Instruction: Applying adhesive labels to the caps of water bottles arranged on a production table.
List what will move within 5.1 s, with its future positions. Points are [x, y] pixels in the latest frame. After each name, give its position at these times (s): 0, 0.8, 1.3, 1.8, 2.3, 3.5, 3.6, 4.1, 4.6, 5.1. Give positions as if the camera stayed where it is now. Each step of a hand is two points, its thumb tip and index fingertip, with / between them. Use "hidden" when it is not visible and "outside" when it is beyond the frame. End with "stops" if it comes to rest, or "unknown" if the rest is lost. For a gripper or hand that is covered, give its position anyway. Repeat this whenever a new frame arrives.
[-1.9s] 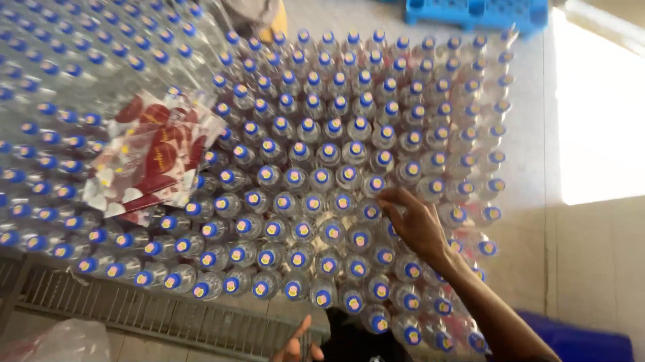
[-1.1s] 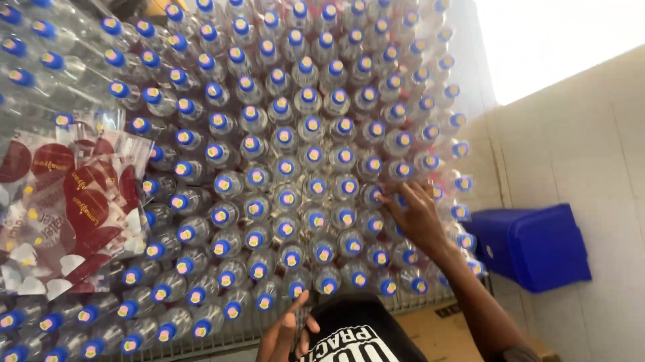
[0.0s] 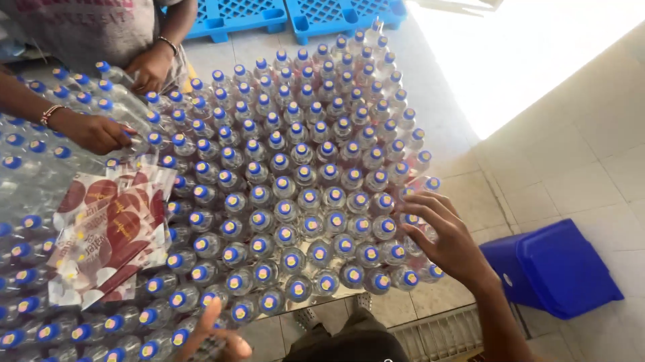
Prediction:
small patterned sticker sheet: [210, 348] [259, 278] [262, 327] [229, 285] [400, 285] [344, 304] [342, 306] [341, 309] [320, 351] outside
left hand: [215, 309]/[241, 345] [248, 262]/[254, 245] [261, 303]/[288, 332] [212, 276]/[238, 262] [395, 269]/[404, 289] [335, 293]/[343, 274] [334, 296]/[342, 275] [332, 301]/[337, 280] [306, 343]/[313, 324] outside/[321, 354]
right hand: [402, 231]/[398, 210] [436, 250]/[429, 239] [446, 212]/[435, 203] [427, 251]/[419, 249] [397, 278]/[391, 266] [385, 191]/[381, 183] [384, 194]/[381, 186] [392, 196]/[386, 193] [396, 207]/[390, 200] [391, 219]/[392, 200]

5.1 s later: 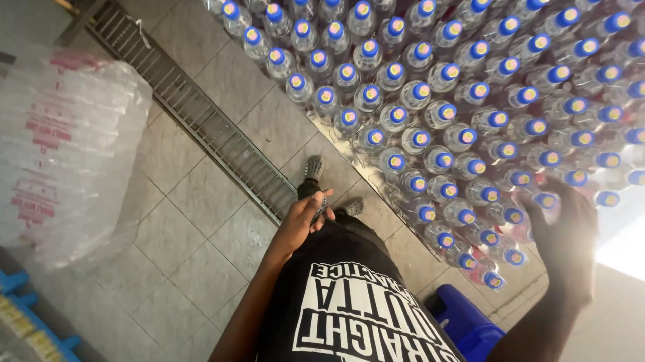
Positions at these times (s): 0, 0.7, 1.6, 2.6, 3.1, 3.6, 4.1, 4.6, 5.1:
small patterned sticker sheet: [319, 209] [310, 182] [326, 166] [361, 183] [347, 165] [357, 168] [363, 182] [356, 167] [355, 170]
left hand: [320, 194]/[333, 189] [314, 165]/[327, 168] [342, 152]/[351, 178] [371, 166]/[385, 175] [356, 146]/[370, 157] [367, 150]/[380, 164] [387, 166]/[396, 187] [373, 151]/[383, 164] [368, 153]/[381, 164]
right hand: [520, 192]/[538, 183] [353, 206]/[365, 175] [318, 157]/[345, 148] [507, 159]/[514, 152] [475, 166]/[482, 163] [459, 176]/[485, 166] [379, 177]/[403, 164] [489, 189]/[510, 186] [513, 184]/[519, 177]

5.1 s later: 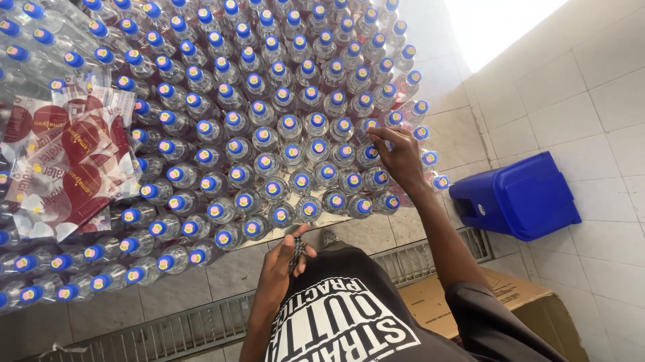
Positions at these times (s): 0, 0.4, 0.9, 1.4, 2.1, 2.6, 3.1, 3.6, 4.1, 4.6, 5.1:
small patterned sticker sheet: [297, 252] [302, 254] [308, 250] [326, 242] [337, 246] [322, 252] [321, 255] [313, 263] [314, 233] [315, 207] [316, 185]
left hand: [288, 238]/[306, 224] [294, 239]/[309, 226] [300, 236]/[317, 223] [312, 225]/[334, 220] [330, 229]/[352, 228] [308, 239]/[327, 228] [309, 239]/[336, 229] [303, 246]/[329, 235] [330, 184]/[326, 166] [333, 192]/[326, 174] [333, 190]/[327, 171]
right hand: [371, 137]/[369, 131] [371, 157]/[378, 153] [374, 160]/[367, 153] [334, 249]/[333, 223] [353, 229]/[342, 209] [352, 173]/[349, 168] [356, 190]/[355, 175] [359, 190]/[347, 177] [357, 190]/[347, 173] [354, 190]/[344, 176] [356, 189]/[349, 180]

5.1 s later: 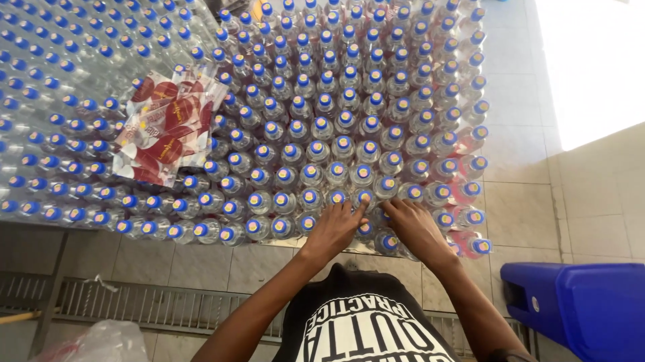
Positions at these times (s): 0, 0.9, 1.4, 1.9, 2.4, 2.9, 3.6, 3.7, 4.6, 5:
small patterned sticker sheet: [353, 209] [358, 263] [372, 282] [360, 285] [363, 288] [366, 287] [383, 289] [378, 284] [375, 271] [378, 274]
left hand: [367, 219]/[367, 200] [352, 246]/[376, 260] [368, 266]/[386, 261] [356, 268]/[371, 267] [359, 272]/[375, 272] [361, 264]/[383, 269] [382, 271]/[404, 288] [378, 266]/[398, 278] [374, 254]/[391, 260] [376, 249]/[399, 261]
right hand: [390, 226]/[385, 214] [364, 274]/[362, 239] [386, 267]/[388, 236] [423, 209]/[425, 207] [421, 224]/[430, 224] [414, 235]/[416, 212] [398, 286]/[400, 263] [424, 265]/[429, 250] [423, 257]/[425, 238] [404, 274]/[409, 254]

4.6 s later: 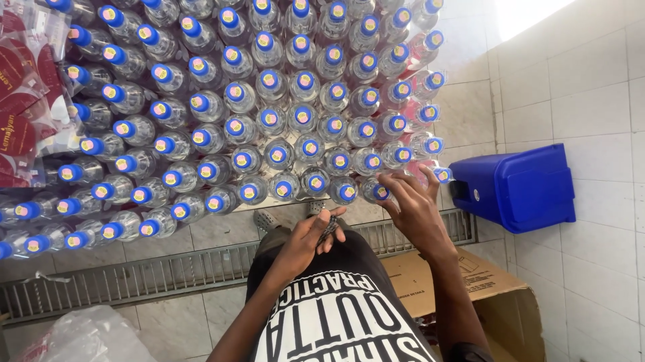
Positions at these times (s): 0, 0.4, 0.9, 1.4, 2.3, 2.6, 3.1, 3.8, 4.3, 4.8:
small patterned sticker sheet: [329, 228] [332, 230] [341, 230] [323, 226] [317, 223] [320, 223] [318, 227] [314, 232] [326, 240] [283, 239]
left hand: [325, 212]/[345, 210] [326, 206]/[353, 209] [335, 217]/[357, 236] [317, 210]/[338, 201] [309, 210]/[327, 198] [312, 210]/[328, 193] [335, 210]/[336, 185] [301, 212]/[325, 198] [320, 220]/[345, 213] [268, 224]/[293, 209]
right hand: [377, 201]/[378, 181] [359, 230]/[363, 207] [337, 241]/[339, 215] [347, 198]/[345, 185] [350, 187]/[341, 183] [348, 198]/[347, 198] [345, 197]/[338, 183] [337, 220]/[333, 201] [328, 234]/[320, 215] [309, 176]/[303, 172]

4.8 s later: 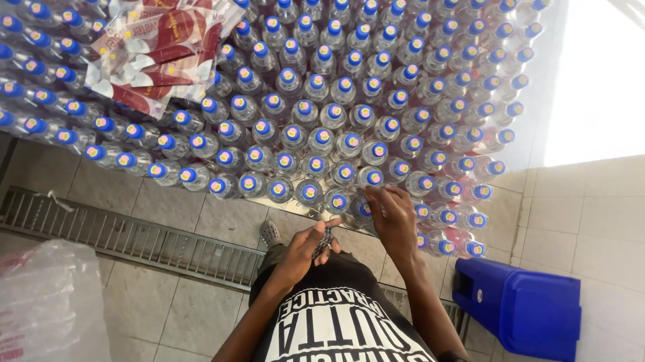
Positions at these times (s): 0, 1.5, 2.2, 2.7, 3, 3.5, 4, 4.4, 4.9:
small patterned sticker sheet: [324, 241] [296, 232] [289, 237] [292, 249] [294, 244] [274, 229] [267, 226] [275, 227] [276, 224]
left hand: [319, 223]/[340, 220] [292, 211]/[316, 213] [286, 211]/[315, 218] [299, 227]/[320, 246] [296, 223]/[320, 233] [266, 207]/[301, 208] [260, 205]/[294, 204] [266, 211]/[293, 201] [269, 207]/[299, 205]
right hand: [369, 197]/[367, 192] [362, 218]/[353, 200] [348, 228]/[345, 206] [297, 246]/[298, 223] [311, 234]/[310, 212] [370, 171]/[371, 161] [372, 189]/[373, 186] [373, 187]/[373, 171] [376, 188]/[373, 160]

